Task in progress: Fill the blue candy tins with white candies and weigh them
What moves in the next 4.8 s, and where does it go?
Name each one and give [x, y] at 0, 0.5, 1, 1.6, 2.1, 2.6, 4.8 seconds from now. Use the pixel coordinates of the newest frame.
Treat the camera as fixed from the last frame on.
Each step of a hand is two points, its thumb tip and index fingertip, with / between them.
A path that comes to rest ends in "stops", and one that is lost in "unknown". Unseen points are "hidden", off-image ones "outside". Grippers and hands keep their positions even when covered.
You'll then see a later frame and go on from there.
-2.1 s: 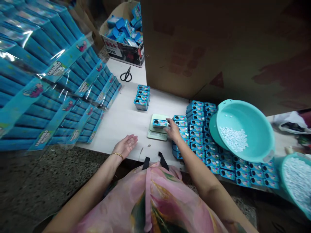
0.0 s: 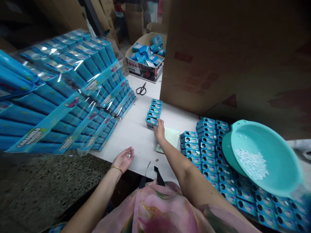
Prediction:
blue candy tin: hidden [193, 174] [190, 176] [174, 157] [170, 137] [170, 137] [161, 141]
handful of white candies: [129, 155] [155, 149] [151, 155] [143, 158] [140, 157] [141, 153] hidden
left hand: [128, 150]/[129, 147] [156, 145]/[158, 143] [153, 151]/[154, 148] [144, 153]/[146, 151] [141, 152]/[143, 150] [142, 148]/[145, 147] unknown
right hand: [154, 127]/[155, 119] [200, 168]/[200, 164] [195, 181]/[191, 172] [179, 163]/[176, 153] [186, 137]/[187, 130] [178, 143]/[183, 134] [166, 146]/[161, 138]

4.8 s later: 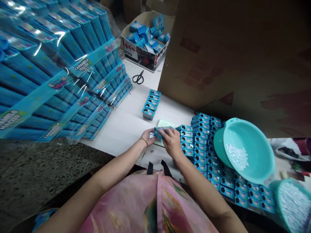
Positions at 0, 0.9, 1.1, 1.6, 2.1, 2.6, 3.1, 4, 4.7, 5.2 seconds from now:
blue candy tin: [159, 133] [168, 132] [168, 132] [168, 132] [147, 118] stops
blue candy tin: [180, 160] [180, 160] [180, 160] [180, 160] [181, 160] [182, 161] [174, 160] [167, 134] [167, 133] [143, 122]
handful of white candies: hidden [138, 142] [138, 143] [138, 144] [125, 145] [136, 140] [133, 145] [136, 146] [138, 145] [136, 134]
right hand: [164, 138]/[159, 130] [189, 141]/[191, 134] [189, 141]/[189, 135] [176, 138]/[180, 130] [150, 124]/[150, 116] [187, 168]/[187, 163] [179, 165]/[177, 159] [192, 143]/[190, 139] [171, 138]/[173, 129] [150, 130]/[151, 122]

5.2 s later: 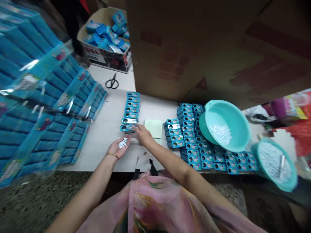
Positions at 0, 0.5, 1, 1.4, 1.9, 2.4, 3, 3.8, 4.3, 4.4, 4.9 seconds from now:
blue candy tin: [177, 144] [175, 146] [153, 132] [155, 132] [155, 132] [156, 131] [156, 130] [156, 132] stops
handful of white candies: [123, 143] [132, 150] [125, 157] [124, 156] [126, 156] hidden hidden [124, 154] [139, 157] [140, 154] [137, 148]
left hand: [125, 139]/[127, 135] [135, 146]/[137, 142] [127, 152]/[130, 147] [126, 152]/[128, 147] [127, 153]/[130, 147] [152, 133]/[152, 134] [155, 133]/[157, 131] [126, 149]/[128, 144] [141, 148]/[145, 148] [143, 146]/[146, 146] [138, 140]/[143, 138]
right hand: [137, 135]/[135, 127] [178, 149]/[175, 148] [154, 134]/[151, 132] [172, 130]/[170, 126] [168, 132]/[167, 128] [155, 153]/[151, 149] [170, 155]/[166, 152] [164, 132]/[160, 130] [145, 159]/[140, 156] [147, 156]/[141, 154] [156, 132]/[153, 129]

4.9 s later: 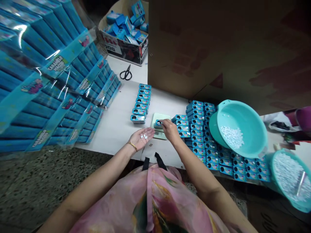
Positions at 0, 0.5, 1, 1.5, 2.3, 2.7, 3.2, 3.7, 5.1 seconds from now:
blue candy tin: [161, 124] [161, 125] [161, 124] [160, 124] [162, 124] [162, 124] [162, 124] [162, 124] [137, 127]
handful of white candies: [144, 137] [131, 148] [131, 148] [135, 146] [135, 156] [142, 151] [134, 152] [126, 154] [122, 152]
left hand: [145, 129]/[150, 128] [132, 141]/[136, 138] [133, 142]/[137, 139] [136, 140]/[140, 137] [138, 154]/[140, 146] [142, 151]/[145, 143] [148, 144]/[151, 136] [129, 150]/[130, 144] [123, 150]/[124, 144]
right hand: [163, 124]/[160, 121] [165, 123]/[165, 123] [165, 123]/[165, 123] [162, 124]/[160, 122] [171, 136]/[172, 128] [150, 148]/[146, 143] [158, 134]/[155, 132] [178, 129]/[175, 127] [141, 129]/[139, 123]

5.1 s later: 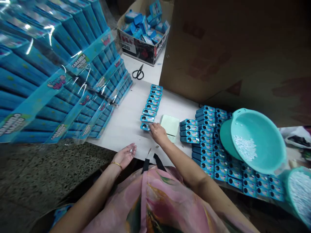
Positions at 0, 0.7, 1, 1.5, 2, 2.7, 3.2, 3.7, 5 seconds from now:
blue candy tin: [191, 140] [192, 139] [191, 139] [174, 130] [173, 129] [175, 128] [175, 127] [165, 132] [172, 124]
handful of white candies: [131, 151] hidden hidden hidden hidden [144, 144] [146, 141] hidden [151, 153]
left hand: [132, 148]/[134, 143] [143, 130]/[144, 127] [138, 139]/[140, 136] [133, 148]/[135, 145] [150, 145]/[149, 142] [146, 141]/[148, 141] [147, 139]/[148, 138] [153, 128]/[156, 129] [153, 149]/[156, 145]
right hand: [151, 130]/[150, 124] [196, 143]/[195, 136] [192, 142]/[188, 141] [177, 132]/[174, 132] [180, 134]/[177, 130] [188, 138]/[184, 135] [181, 131]/[181, 121] [167, 138]/[161, 132] [160, 152]/[155, 147]

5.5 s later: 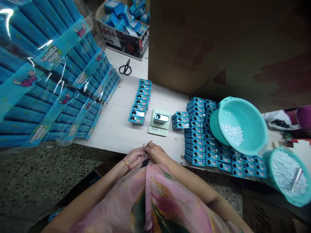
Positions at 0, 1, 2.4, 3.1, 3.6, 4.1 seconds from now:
blue candy tin: [182, 126] [182, 126] [180, 125] [168, 130] [163, 119] [164, 118]
handful of white candies: [139, 147] [132, 146] [133, 136] hidden hidden [129, 131]
left hand: [146, 154]/[149, 147] [133, 147]/[135, 141] [135, 135]/[136, 131] [132, 132]/[134, 130] [132, 119]/[132, 120] [131, 126]/[133, 124]
right hand: [148, 153]/[144, 150] [176, 125]/[174, 123] [185, 129]/[185, 123] [178, 131]/[175, 130] [162, 123]/[160, 123] [174, 126]/[176, 117]

